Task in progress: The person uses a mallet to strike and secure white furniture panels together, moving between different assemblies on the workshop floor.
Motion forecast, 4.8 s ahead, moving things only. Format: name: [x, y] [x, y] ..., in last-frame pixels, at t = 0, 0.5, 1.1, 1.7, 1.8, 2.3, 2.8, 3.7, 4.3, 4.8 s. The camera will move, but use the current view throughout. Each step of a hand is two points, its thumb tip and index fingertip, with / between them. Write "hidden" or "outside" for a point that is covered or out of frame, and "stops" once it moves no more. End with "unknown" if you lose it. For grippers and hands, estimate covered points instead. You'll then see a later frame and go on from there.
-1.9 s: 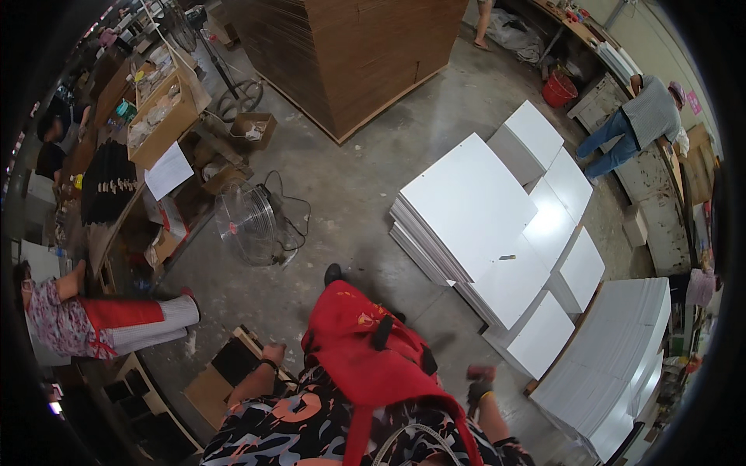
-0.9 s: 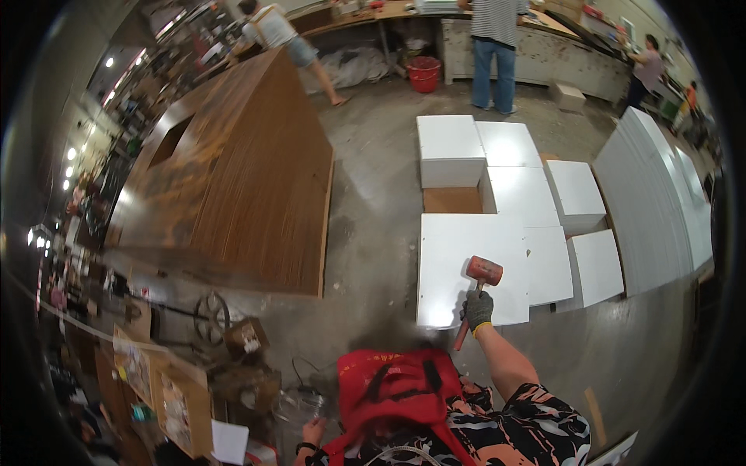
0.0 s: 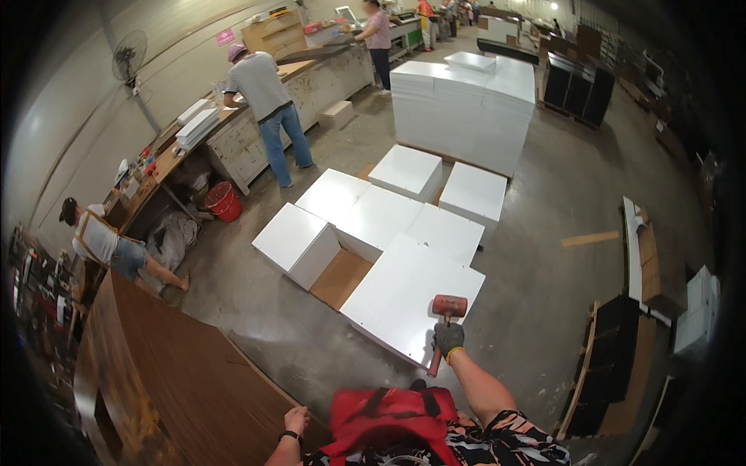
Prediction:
red rubber mallet: [448, 317] [420, 282] [411, 288] stops
left hand: [304, 406]/[305, 409] [328, 328]/[322, 327] [360, 326]/[355, 320] [355, 326]/[352, 319] [353, 326]/[351, 319] [351, 325]/[350, 319] [351, 327]/[346, 323] [352, 325]/[346, 323] [356, 329]/[354, 324] [358, 327]/[357, 321]
right hand: [435, 325]/[433, 331] [411, 293]/[409, 301] [459, 359]/[474, 365] [448, 357]/[459, 354] [445, 356]/[456, 353] [439, 349]/[453, 348] [434, 359]/[448, 360] [433, 360]/[452, 363] [430, 360]/[443, 362] [430, 362]/[439, 361]

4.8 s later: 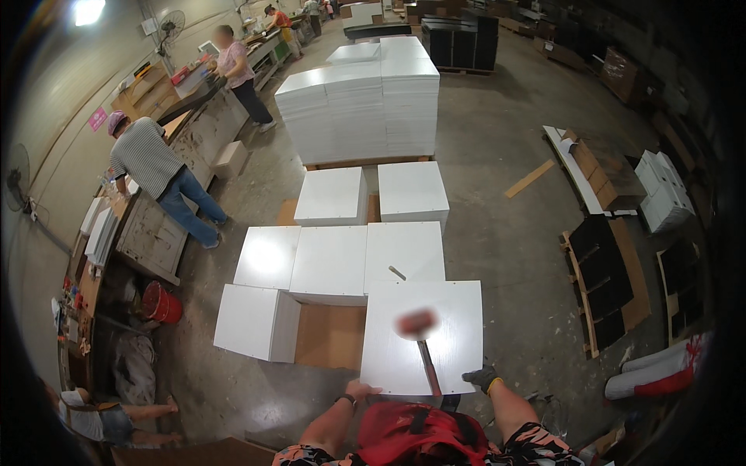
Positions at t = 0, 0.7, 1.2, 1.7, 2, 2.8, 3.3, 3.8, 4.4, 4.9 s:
red rubber mallet: [420, 334] [420, 334] [420, 334] [420, 334] [420, 334] [420, 334] [420, 334] [418, 334] [536, 409] [419, 400]
left hand: [381, 390]/[374, 382] [376, 393]/[369, 386] [377, 392]/[371, 387] [376, 392]/[373, 388] [372, 392]/[371, 389] [375, 393]/[372, 388] [372, 393]/[372, 389] [371, 392]/[358, 379] [449, 368]/[461, 344] [481, 356]/[481, 350]
right hand: [461, 377]/[466, 369] [455, 380]/[458, 376] [459, 382]/[461, 373] [460, 381]/[461, 373] [463, 381]/[463, 372] [464, 382]/[463, 372] [464, 380]/[462, 368] [418, 365]/[428, 351] [514, 408]/[508, 410] [412, 396]/[408, 395]

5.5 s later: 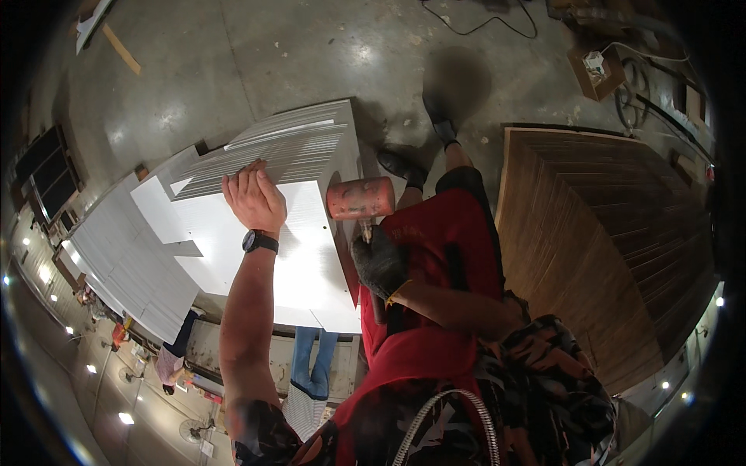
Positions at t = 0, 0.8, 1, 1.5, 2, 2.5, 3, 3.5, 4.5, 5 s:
red rubber mallet: [364, 216] [370, 241] [388, 234] [381, 264] [367, 272] [366, 275] [375, 253] [370, 239] [378, 218] [369, 221]
left hand: [260, 173]/[264, 162] [258, 168]/[259, 157] [273, 180]/[251, 162] [309, 224]/[285, 204] [304, 215]/[281, 195] stops
right hand: [360, 239]/[365, 233] [367, 263]/[372, 262] [378, 265]/[380, 262] [369, 285]/[373, 287] [367, 295]/[371, 291] [367, 300]/[371, 297] [364, 282]/[371, 273] [365, 266]/[369, 261] [368, 246]/[373, 240] [368, 242]/[374, 238]

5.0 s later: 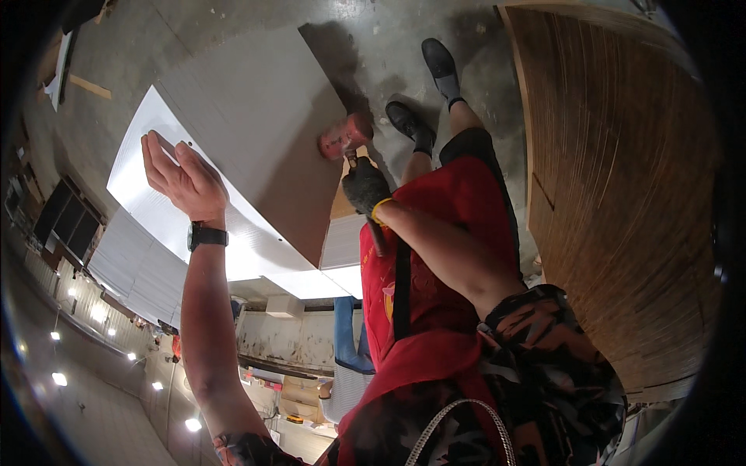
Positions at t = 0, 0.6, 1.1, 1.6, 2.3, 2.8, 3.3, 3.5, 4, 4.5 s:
red rubber mallet: [350, 149] [348, 148] [373, 150] [374, 157] [358, 153] [351, 102] [306, 82] [301, 75] [319, 75] [310, 49]
right hand: [349, 174]/[357, 168] [349, 173]/[358, 167] [361, 188]/[363, 181] [364, 182]/[368, 178] [362, 190]/[366, 189] [338, 128]/[345, 126] [309, 112]/[319, 101] [303, 104]/[313, 95] [313, 100]/[325, 92] [296, 76]/[311, 70]

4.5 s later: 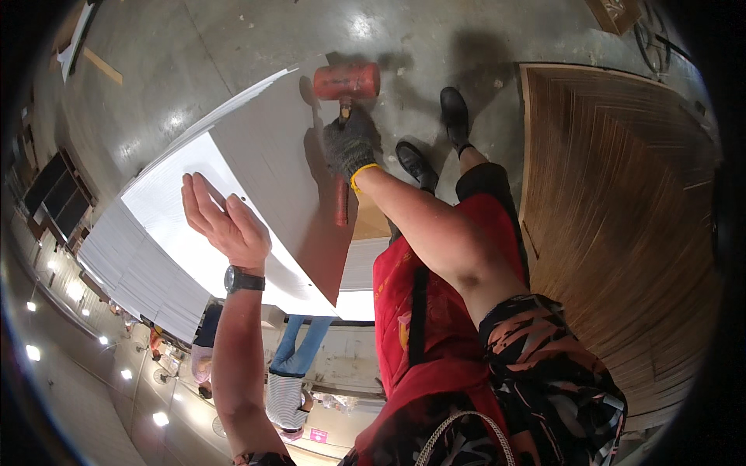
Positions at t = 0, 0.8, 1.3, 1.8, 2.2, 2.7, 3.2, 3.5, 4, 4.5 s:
red rubber mallet: [346, 98] [358, 102] [370, 81] [286, 74] [284, 73] [289, 66] [282, 47] [304, 64] [307, 53] [308, 33]
left hand: [228, 199]/[196, 175] [247, 207]/[212, 183] [247, 217]/[210, 194] [155, 177]/[170, 161] [159, 181]/[174, 167] [157, 182]/[174, 170] [158, 187]/[174, 174] stops
right hand: [330, 124]/[344, 118] [338, 152]/[344, 153] [375, 125]/[376, 118] [325, 72]/[325, 64] [321, 64]/[316, 58] [321, 63]/[313, 52] [308, 44]/[299, 39] [334, 65]/[327, 58] [337, 51]/[331, 41] [331, 39]/[333, 31]

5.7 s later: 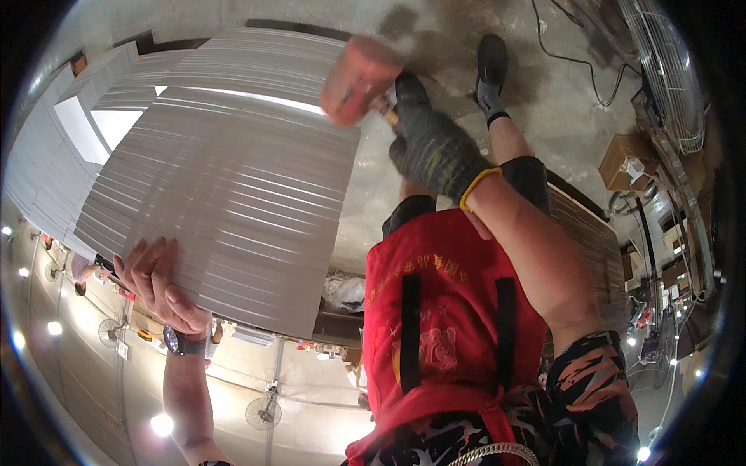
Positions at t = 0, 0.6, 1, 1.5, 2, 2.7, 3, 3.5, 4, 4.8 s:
red rubber mallet: [372, 94] [375, 106] [369, 97] [340, 145] [333, 127] [340, 90] [335, 105] [326, 142] [318, 137] [312, 168]
right hand: [398, 149]/[395, 118] [412, 147]/[404, 113] [402, 143]/[400, 118] [392, 180]/[391, 161] [382, 173]/[380, 146] [380, 140]/[375, 115] [383, 149]/[376, 118] [378, 171]/[364, 132] [374, 180]/[369, 154] [362, 216]/[342, 170]

